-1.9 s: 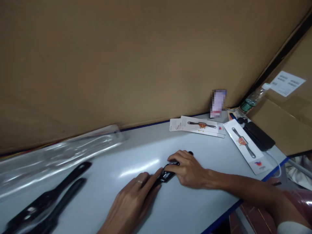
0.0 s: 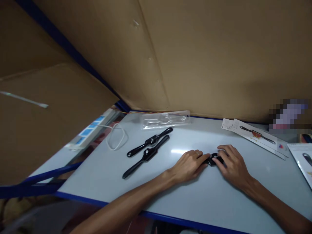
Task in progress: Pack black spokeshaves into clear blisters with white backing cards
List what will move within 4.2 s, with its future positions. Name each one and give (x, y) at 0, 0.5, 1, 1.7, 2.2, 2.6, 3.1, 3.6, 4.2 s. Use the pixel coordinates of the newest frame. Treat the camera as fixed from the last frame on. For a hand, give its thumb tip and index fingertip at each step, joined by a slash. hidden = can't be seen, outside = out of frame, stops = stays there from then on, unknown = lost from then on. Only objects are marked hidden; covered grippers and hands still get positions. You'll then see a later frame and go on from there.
black spokeshave: (214, 159) (213, 161) (211, 154) (215, 153) (213, 161) (214, 159) (213, 160) (211, 157) (211, 157)
white printed backing card: (258, 136) (258, 136) (258, 136) (258, 136) (258, 136) (251, 140) (250, 137) (249, 137) (247, 139)
left hand: (206, 164)/(210, 157) (207, 165)/(211, 157) (202, 155)/(206, 146) (201, 150)/(205, 146) (201, 152)/(204, 149) (202, 151)/(201, 147) (206, 155)/(202, 147) (197, 143)/(195, 135) (176, 123)/(174, 110)
right hand: (215, 157)/(216, 157) (215, 156)/(215, 158) (217, 150)/(217, 149) (258, 143)/(259, 137) (265, 152)/(265, 147) (261, 149)/(262, 147) (250, 147)/(264, 141) (252, 146)/(260, 141) (248, 149)/(255, 143)

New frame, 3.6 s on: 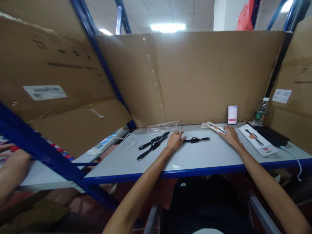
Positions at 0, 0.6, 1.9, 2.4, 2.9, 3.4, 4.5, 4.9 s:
black spokeshave: (194, 140) (194, 140) (194, 140) (194, 139) (197, 129) (186, 128) (183, 133) (184, 133)
clear plastic blister: (164, 127) (165, 125) hidden (182, 130) (178, 129) (183, 131) (182, 134) (183, 134)
left hand: (185, 137)/(183, 134) (169, 131)/(168, 123) unknown
right hand: (218, 132)/(223, 129) (218, 135)/(222, 132) (203, 141)/(204, 138) (200, 143)/(203, 143) (200, 134)/(206, 138) (190, 132)/(191, 135) (182, 143)/(186, 139) (184, 142)/(186, 140)

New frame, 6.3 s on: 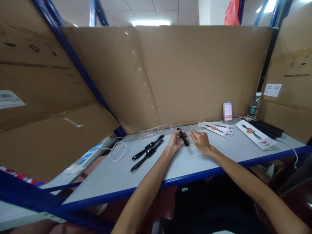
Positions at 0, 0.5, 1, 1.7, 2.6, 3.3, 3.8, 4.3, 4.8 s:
white printed backing card: (216, 129) (216, 129) (216, 129) (216, 129) (224, 146) (216, 152) (221, 148) stops
left hand: (181, 131)/(182, 131) (185, 134)/(183, 131) (186, 135)/(185, 130) (185, 136)/(185, 132) (179, 130)/(180, 130) (177, 129)/(179, 129) (172, 129)/(182, 129) (170, 130)/(181, 128) (184, 131)/(189, 131)
right hand: (189, 133)/(190, 137) (191, 132)/(193, 136) (189, 139)/(190, 140) (223, 136)/(228, 132) (235, 163)/(237, 157) (230, 165)/(232, 159) (226, 167)/(229, 154) (181, 175)/(182, 178) (194, 171)/(189, 170)

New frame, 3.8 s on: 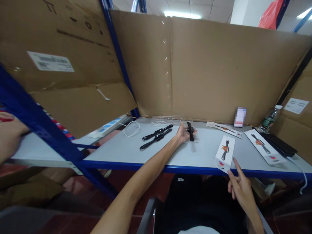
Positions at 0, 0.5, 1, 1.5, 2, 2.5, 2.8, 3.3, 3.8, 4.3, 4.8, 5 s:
black spokeshave: (191, 131) (191, 129) (194, 133) (198, 140) (204, 137) (204, 140) (204, 141) (206, 143) (211, 144) (215, 147) (226, 154) (223, 154)
clear plastic blister: (191, 132) (191, 131) (193, 135) (198, 141) (204, 140) (203, 141) (203, 142) (206, 144) (211, 146) (214, 149) (224, 157) (221, 157)
clear plastic blister: (166, 121) (166, 121) (166, 121) (166, 121) (166, 121) (166, 121) (166, 121) (166, 121) (166, 121) (168, 120) (191, 129) (189, 128)
left hand: (182, 122)/(191, 124) (180, 122)/(190, 123) (192, 127)/(197, 128) (200, 133)/(204, 136) (202, 131)/(204, 133) (203, 130)/(206, 135) (201, 126)/(207, 136) (195, 122)/(205, 132) (197, 126)/(200, 130) (181, 123)/(180, 116) (185, 136)/(196, 129) (186, 139)/(192, 127)
right hand: (228, 170)/(232, 160) (185, 164)/(184, 168) (197, 164)/(192, 163) (197, 152)/(193, 157) (212, 150)/(211, 156) (203, 155)/(203, 150) (203, 158)/(202, 152) (209, 163)/(208, 151) (216, 165)/(214, 151) (221, 167)/(217, 157) (232, 177)/(226, 164) (232, 180)/(224, 165)

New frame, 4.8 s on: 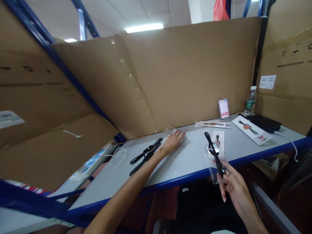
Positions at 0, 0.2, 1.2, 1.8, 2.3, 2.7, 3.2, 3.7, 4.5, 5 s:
black spokeshave: (214, 150) (211, 152) (206, 219) (187, 158) (190, 156) (184, 160) (172, 160) (173, 160) (169, 163) (168, 162)
clear plastic blister: (213, 153) (210, 155) (210, 218) (188, 165) (194, 162) (189, 165) (175, 162) (176, 163) (169, 163) (169, 162)
clear plastic blister: (177, 136) (171, 137) (175, 137) stops
white printed backing card: (218, 143) (218, 143) (218, 143) (218, 143) (225, 148) (224, 148) (234, 150) (233, 160) (232, 178) (228, 178)
left hand: (175, 144)/(184, 133) (175, 148)/(178, 134) (205, 207)/(221, 213) (188, 151)/(193, 145) (190, 149)/(192, 145) (182, 151)/(184, 147) (158, 159)/(168, 151) (159, 158)/(170, 151) (153, 164)/(163, 153) (153, 163)/(163, 152)
right hand: (222, 172)/(217, 159) (223, 175)/(217, 160) (214, 180)/(213, 186) (219, 163)/(221, 180) (230, 164)/(230, 172) (232, 164)/(233, 170) (254, 169)/(253, 172) unknown

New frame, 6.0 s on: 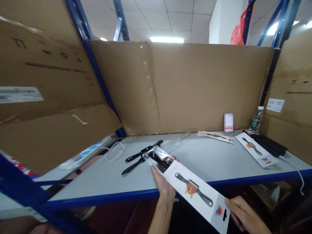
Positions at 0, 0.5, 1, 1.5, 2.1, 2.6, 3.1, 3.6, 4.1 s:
black spokeshave: (164, 166) (167, 165) (167, 166) (175, 164) (176, 164) (171, 161) hidden hidden hidden
clear plastic blister: (164, 163) (166, 162) (166, 162) (174, 161) (174, 161) (169, 158) (179, 171) (180, 174) (179, 171)
white printed backing card: (196, 192) (198, 197) (196, 197) (209, 189) (209, 189) (199, 183) (182, 174) (181, 176) (179, 171)
left hand: (153, 166)/(167, 159) (156, 163)/(169, 159) (155, 163)/(167, 160) (174, 159)/(175, 158) (177, 159)/(175, 155) (167, 158)/(173, 156) (165, 159)/(179, 153) (168, 158)/(182, 156) (167, 158)/(183, 157)
right hand: (224, 200)/(237, 223) (223, 217)/(229, 233) (221, 216)/(230, 233) (236, 201)/(235, 214) (232, 198)/(231, 210) (221, 194)/(225, 209) (198, 192)/(199, 207) (189, 211)/(191, 216) (184, 200)/(187, 203)

